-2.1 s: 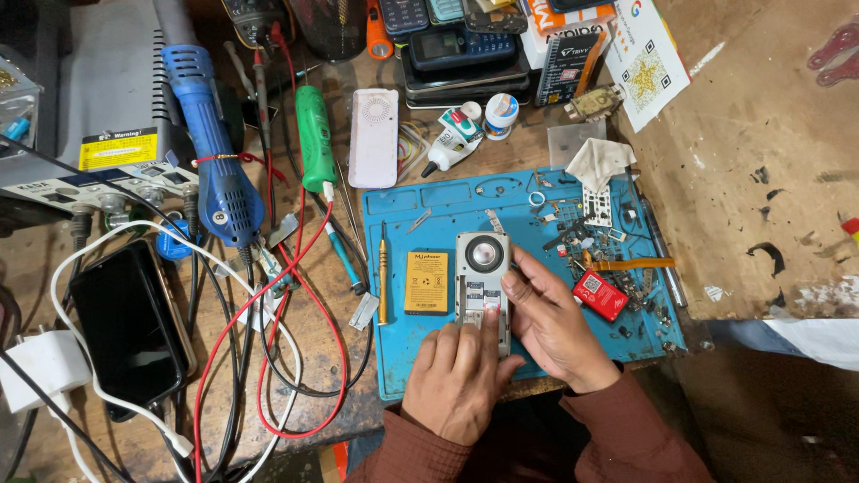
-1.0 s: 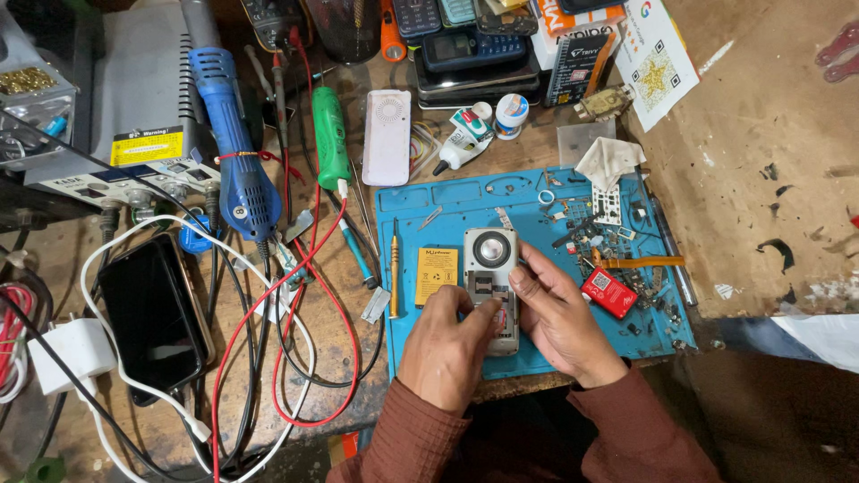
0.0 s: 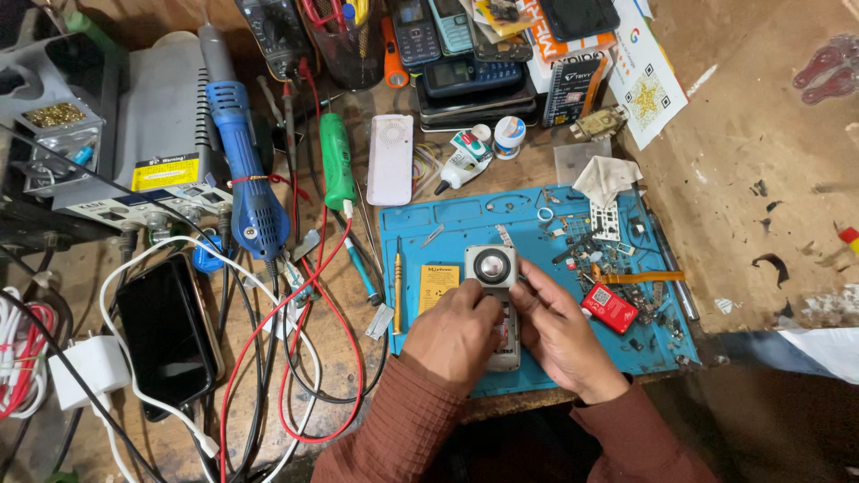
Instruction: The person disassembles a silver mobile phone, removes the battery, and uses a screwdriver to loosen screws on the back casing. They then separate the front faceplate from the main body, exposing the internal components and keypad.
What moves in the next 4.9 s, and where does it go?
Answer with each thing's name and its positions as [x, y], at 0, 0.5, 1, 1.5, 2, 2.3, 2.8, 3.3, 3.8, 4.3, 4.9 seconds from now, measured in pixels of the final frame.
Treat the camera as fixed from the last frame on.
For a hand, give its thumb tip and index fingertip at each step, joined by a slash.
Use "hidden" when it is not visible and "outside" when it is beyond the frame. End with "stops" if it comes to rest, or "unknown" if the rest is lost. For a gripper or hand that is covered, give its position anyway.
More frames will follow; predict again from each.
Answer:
small red SIM card: [505, 331] [512, 334] [387, 158] [385, 159] [381, 159] [381, 159] hidden hidden hidden hidden hidden
yellow phone battery: [438, 288] [438, 288] [438, 288] [438, 288] [441, 292] [413, 243] [388, 161] [384, 168] stops
gold precision screwdriver: [397, 287] [397, 287] [397, 287] [397, 287] [397, 287] [397, 287] [397, 287] [397, 287] [397, 287] [379, 300] [428, 361]
left hand: [499, 335]/[489, 318] [509, 342]/[501, 329] [386, 150]/[379, 142] [396, 187]/[383, 174] [436, 332]/[446, 261] [419, 280]/[401, 214] [385, 190]/[383, 128] [386, 197]/[357, 141] [402, 329]/[376, 316] [381, 329]/[372, 331] [437, 395]/[434, 348]
right hand: [516, 289]/[500, 258] [517, 287]/[499, 259] [518, 286]/[497, 257] [516, 286]/[498, 258] [520, 288]/[505, 254] [510, 307]/[497, 257] [511, 324]/[494, 260] [509, 315]/[496, 259] [510, 306]/[498, 266] [515, 301]/[497, 268] [505, 326]/[500, 274]

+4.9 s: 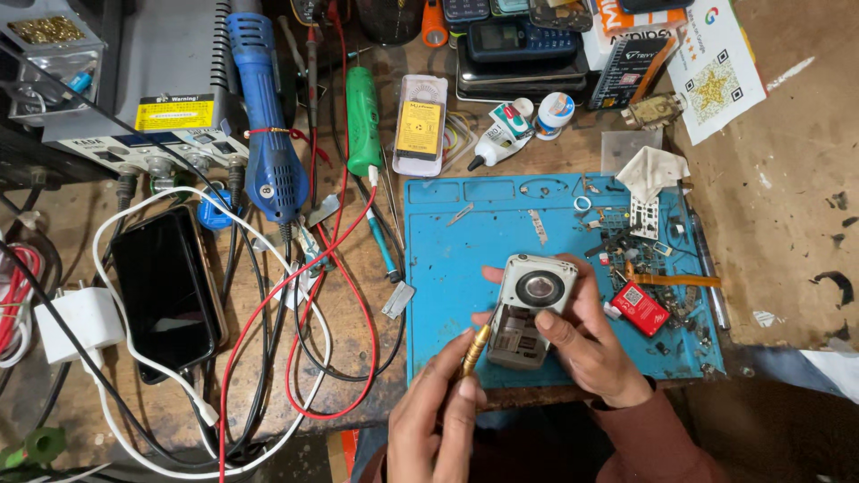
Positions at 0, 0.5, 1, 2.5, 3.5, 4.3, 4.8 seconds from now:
silver keypad mobile phone: [529, 311] [523, 314] [526, 313] [538, 312] [556, 291] [560, 272] [563, 271]
gold precision screwdriver: [474, 353] [508, 328] [523, 315] [481, 318] [489, 342] [499, 384] [505, 378]
left hand: [465, 384]/[463, 332] [501, 358]/[495, 330] [514, 347]/[510, 317] [474, 340]/[463, 313] [482, 360]/[473, 338] [489, 402]/[488, 366] [492, 401]/[490, 368]
right hand: [546, 316]/[540, 258] [529, 318]/[525, 256] [532, 318]/[524, 260] [553, 307]/[523, 276] [595, 268]/[534, 250] [616, 262]/[542, 233] [621, 262]/[538, 236]

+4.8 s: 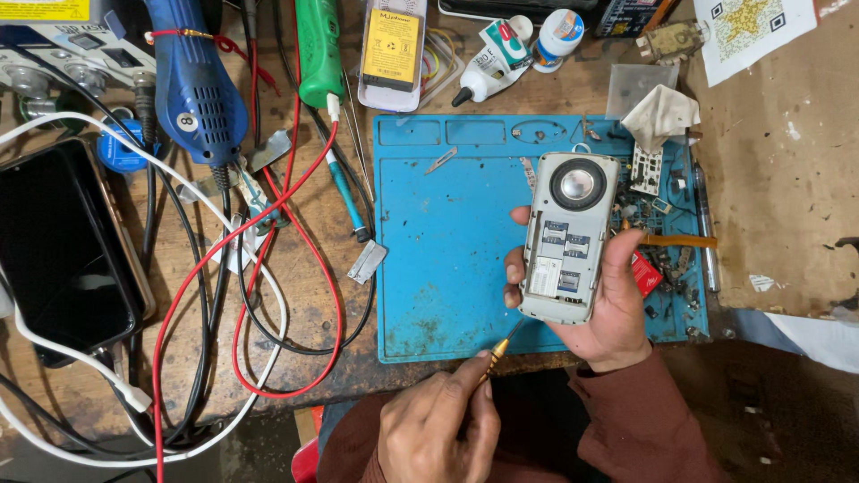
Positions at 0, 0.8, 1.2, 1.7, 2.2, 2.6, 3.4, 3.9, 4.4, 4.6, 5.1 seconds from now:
silver keypad mobile phone: [569, 239] [555, 247] [553, 246] [551, 249] [549, 265] [548, 258] [552, 247] [564, 247] [563, 244] [562, 245] [566, 235]
gold precision screwdriver: [493, 358] [499, 335] [500, 331] [499, 333] [491, 344] [474, 325] [479, 315] [498, 324] stops
left hand: [479, 385]/[480, 351] [483, 372]/[487, 334] [495, 356]/[487, 333] [494, 359]/[482, 339] [486, 355]/[474, 340] [458, 333]/[453, 333] [479, 314]/[469, 297] [501, 341]/[479, 343] [503, 346]/[480, 343] [506, 341]/[481, 351] [509, 344]/[485, 362]
right hand: [643, 232]/[542, 194] [625, 245]/[527, 202] [625, 250]/[527, 202] [622, 255]/[528, 201] [627, 274]/[532, 202] [623, 263]/[535, 198] [634, 247]/[544, 184] [645, 253]/[549, 185] [642, 239]/[551, 184] [638, 239]/[538, 188] [638, 222]/[542, 187]

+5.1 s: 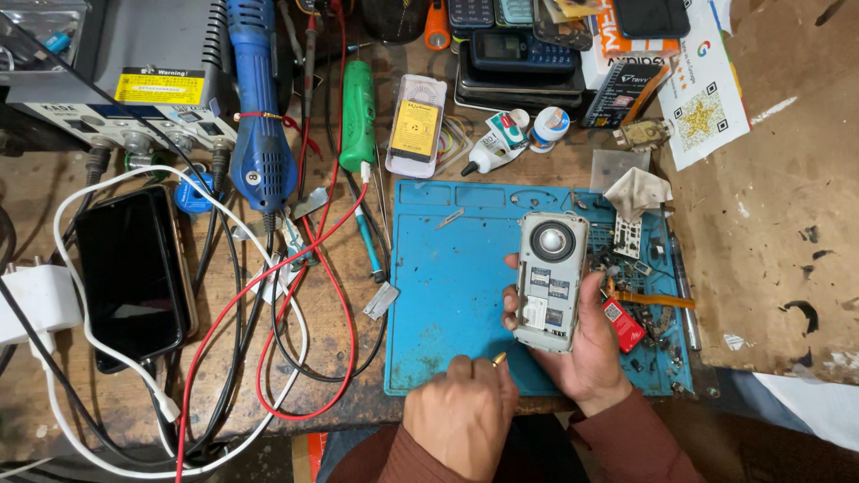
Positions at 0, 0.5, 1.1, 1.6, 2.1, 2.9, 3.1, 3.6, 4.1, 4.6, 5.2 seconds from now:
silver keypad mobile phone: [550, 282] [550, 284] [547, 288] [550, 289] [546, 287] [549, 287] [548, 289] [547, 288] [547, 288] [548, 285] [541, 298]
gold precision screwdriver: [498, 361] [503, 359] hidden hidden hidden [499, 366] [499, 369] [499, 371] [501, 368] [465, 343] [416, 309]
left hand: [505, 373]/[484, 389] [498, 377]/[485, 386] [505, 378]/[487, 384] [501, 377]/[483, 383] [506, 372]/[484, 383] [511, 379]/[485, 387] [513, 384]/[482, 386] [509, 379]/[483, 391] [511, 377]/[486, 391] [490, 392]/[466, 412] [471, 355]/[466, 328]
right hand: [604, 272]/[532, 244] [603, 272]/[529, 244] [601, 279]/[526, 248] [602, 280]/[527, 249] [600, 278]/[521, 251] [603, 275]/[529, 247] [601, 277]/[526, 249] [600, 278]/[528, 248] [601, 279]/[528, 248] [600, 271]/[531, 246] [580, 313]/[541, 248]

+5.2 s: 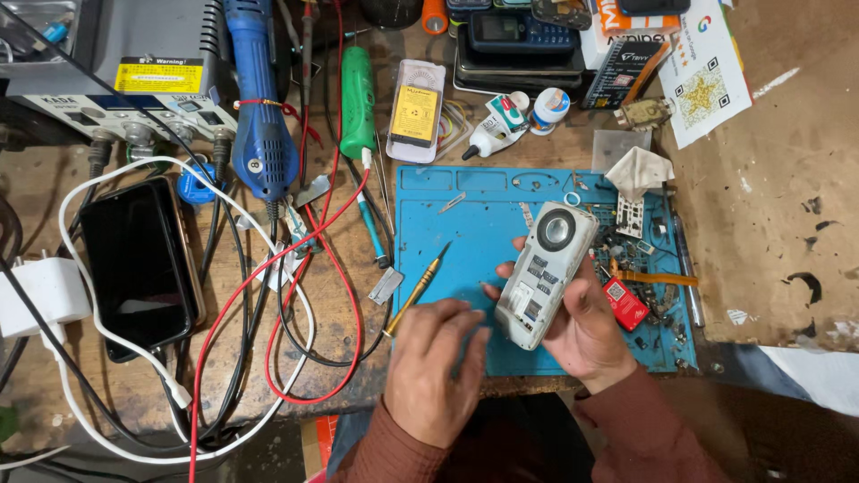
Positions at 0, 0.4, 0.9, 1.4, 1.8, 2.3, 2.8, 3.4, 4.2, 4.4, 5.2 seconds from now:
silver keypad mobile phone: [545, 275] [545, 278] [534, 283] [530, 286] [527, 287] [521, 295] [507, 295] [493, 302] [496, 292] [511, 283] [513, 291]
left hand: [476, 334]/[470, 307] [515, 351]/[516, 327] [505, 355]/[503, 335] [507, 353]/[499, 341] [509, 347]/[495, 345] [504, 351]/[481, 273] [500, 342]/[514, 259] [491, 323]/[492, 265] [453, 326]/[432, 273] [459, 334]/[435, 290] [475, 353]/[452, 281]
right hand: [585, 288]/[545, 226] [569, 306]/[540, 236] [547, 312]/[532, 238] [543, 326]/[531, 242] [538, 339]/[528, 239] [539, 353]/[520, 248] [528, 362]/[505, 258] [516, 362]/[505, 275] [535, 319]/[533, 235] [552, 303]/[548, 228] [593, 283]/[555, 227]

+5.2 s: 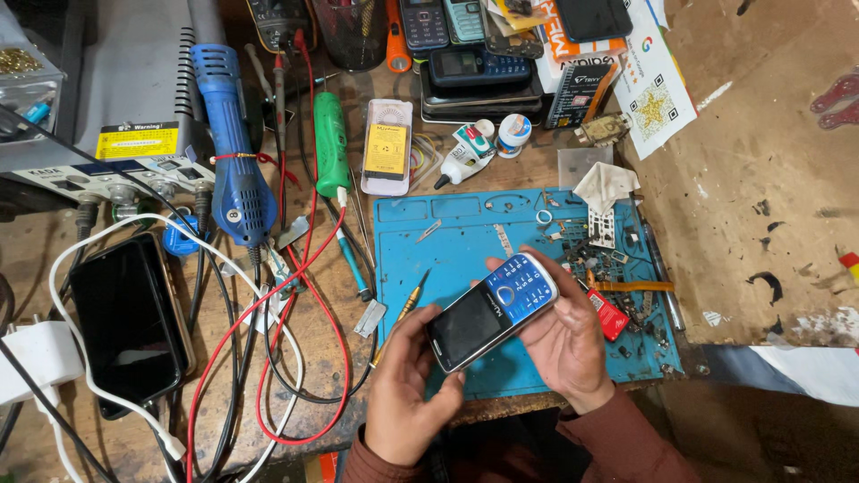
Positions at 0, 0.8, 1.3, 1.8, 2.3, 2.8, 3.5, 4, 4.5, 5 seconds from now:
silver keypad mobile phone: [491, 313] [498, 338] [495, 348] [496, 345] [487, 333] [479, 327] [486, 298] [484, 301] [488, 303] [510, 310]
left hand: [461, 377]/[433, 308] [461, 362]/[471, 287] [445, 355]/[466, 290] [456, 352]/[445, 293] [506, 401]/[471, 339] [493, 389]/[466, 327] [479, 372]/[451, 256] [472, 362]/[478, 255] [478, 353]/[475, 249] [489, 363]/[519, 266]
right hand: [562, 299]/[525, 247] [552, 381]/[539, 309] [549, 399]/[535, 334] [548, 396]/[546, 349] [521, 405]/[541, 370] [500, 405]/[558, 385] [503, 345]/[498, 277] [493, 356]/[492, 285] [491, 376]/[497, 279] [490, 380]/[534, 262]

